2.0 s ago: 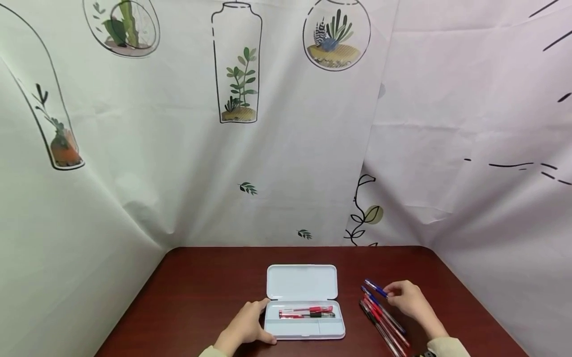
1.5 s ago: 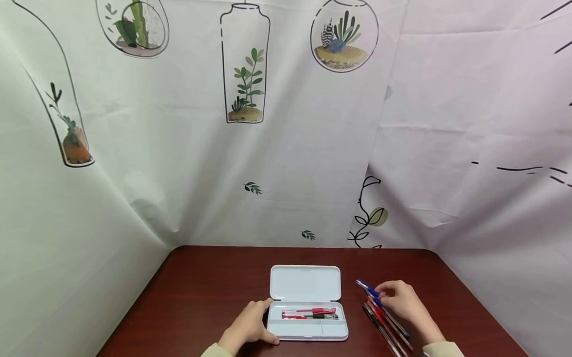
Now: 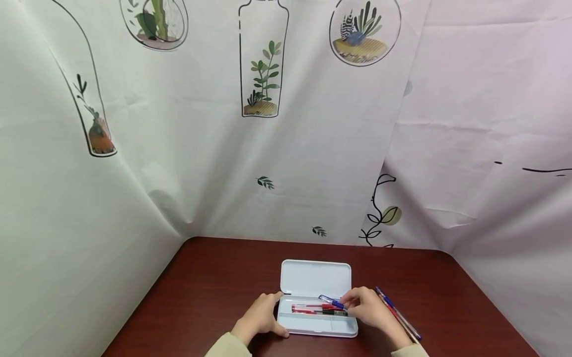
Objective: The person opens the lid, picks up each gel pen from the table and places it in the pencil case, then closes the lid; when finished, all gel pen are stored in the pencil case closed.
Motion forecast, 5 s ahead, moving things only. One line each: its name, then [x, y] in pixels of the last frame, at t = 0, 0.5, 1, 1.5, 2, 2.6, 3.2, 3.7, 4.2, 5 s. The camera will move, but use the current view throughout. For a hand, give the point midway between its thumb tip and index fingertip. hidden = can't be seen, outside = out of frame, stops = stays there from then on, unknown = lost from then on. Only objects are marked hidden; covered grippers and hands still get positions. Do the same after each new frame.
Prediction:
blue gel pen: [343, 306] [329, 311] [320, 311] [318, 311] [323, 310] stops
right hand: [344, 314] [331, 317] [322, 317] [314, 311] [320, 309] [333, 311] [350, 310] [366, 311] [381, 313] [397, 315]

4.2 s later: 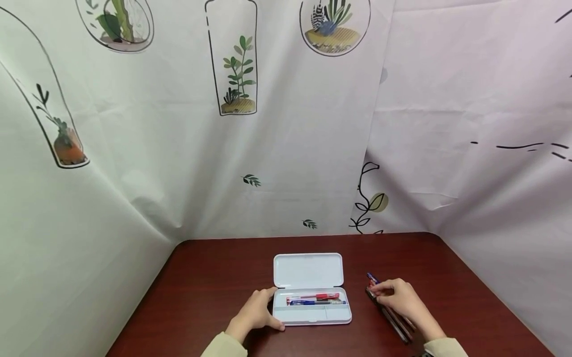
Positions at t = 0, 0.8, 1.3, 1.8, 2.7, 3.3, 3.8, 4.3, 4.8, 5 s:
blue gel pen: [373, 279] [373, 279] [388, 292] [387, 291] [381, 285] [369, 286] [364, 288] [356, 291] [348, 292] [344, 292]
right hand: [373, 299] [389, 299] [391, 299] [392, 299] [386, 293] [378, 295] [372, 297] [363, 300] [354, 300] [349, 300]

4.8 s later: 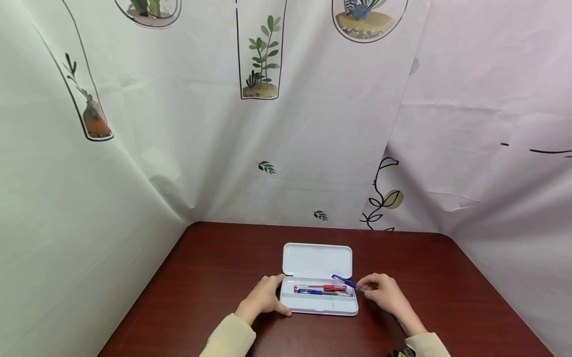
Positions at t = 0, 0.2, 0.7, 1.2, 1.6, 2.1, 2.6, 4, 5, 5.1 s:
blue gel pen: [358, 288] [355, 288] [347, 289] [341, 288] [334, 288] [325, 287] stops
right hand: [360, 295] [356, 294] [350, 295] [342, 294] [336, 293] [328, 290] [337, 282] [363, 290] [382, 293] [384, 294]

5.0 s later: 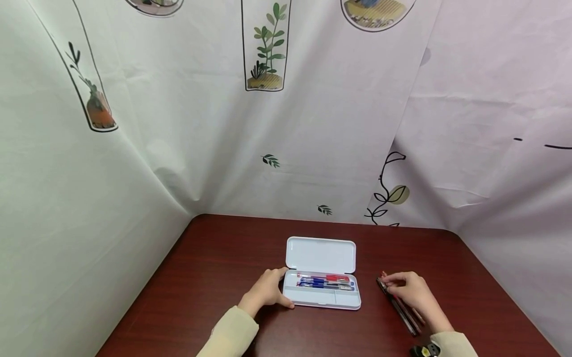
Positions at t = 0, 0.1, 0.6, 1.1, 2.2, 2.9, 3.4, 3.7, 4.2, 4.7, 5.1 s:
red gel pen: [385, 275] [385, 275] [385, 275] [403, 294] [400, 292] [397, 292] [391, 290] [388, 289] [381, 288] [370, 287] [362, 286]
right hand: [385, 289] [388, 290] [396, 293] [400, 297] [401, 296] [397, 296] [392, 296] [388, 295] [381, 294] [370, 292] [362, 292]

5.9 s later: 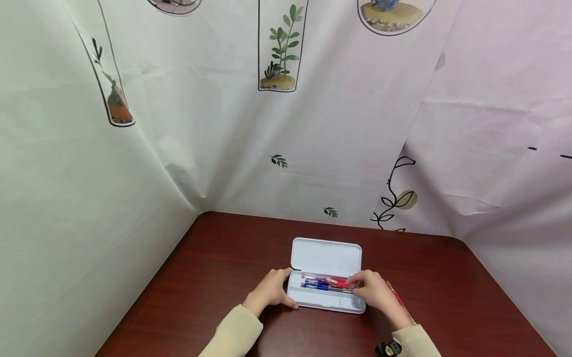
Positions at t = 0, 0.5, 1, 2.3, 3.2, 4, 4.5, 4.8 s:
red gel pen: [350, 287] [342, 286] [331, 284] stops
right hand: [348, 293] [341, 293] [331, 289] [348, 284] [366, 284] [385, 287] [395, 293] [398, 298]

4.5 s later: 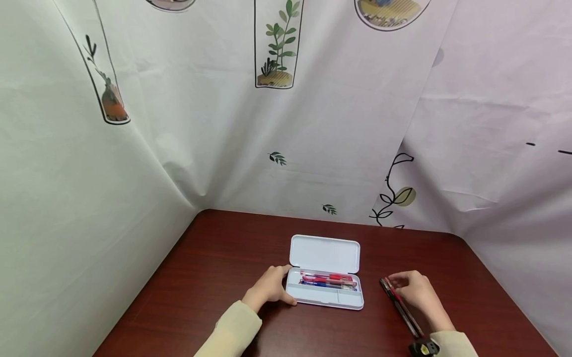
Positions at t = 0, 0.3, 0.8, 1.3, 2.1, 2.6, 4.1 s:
red gel pen: [400, 300] [401, 301] [404, 302] [404, 301] [405, 297] [399, 293] [372, 283]
right hand: [393, 290] [396, 294] [399, 302] [399, 302] [400, 297] [394, 295] [367, 287]

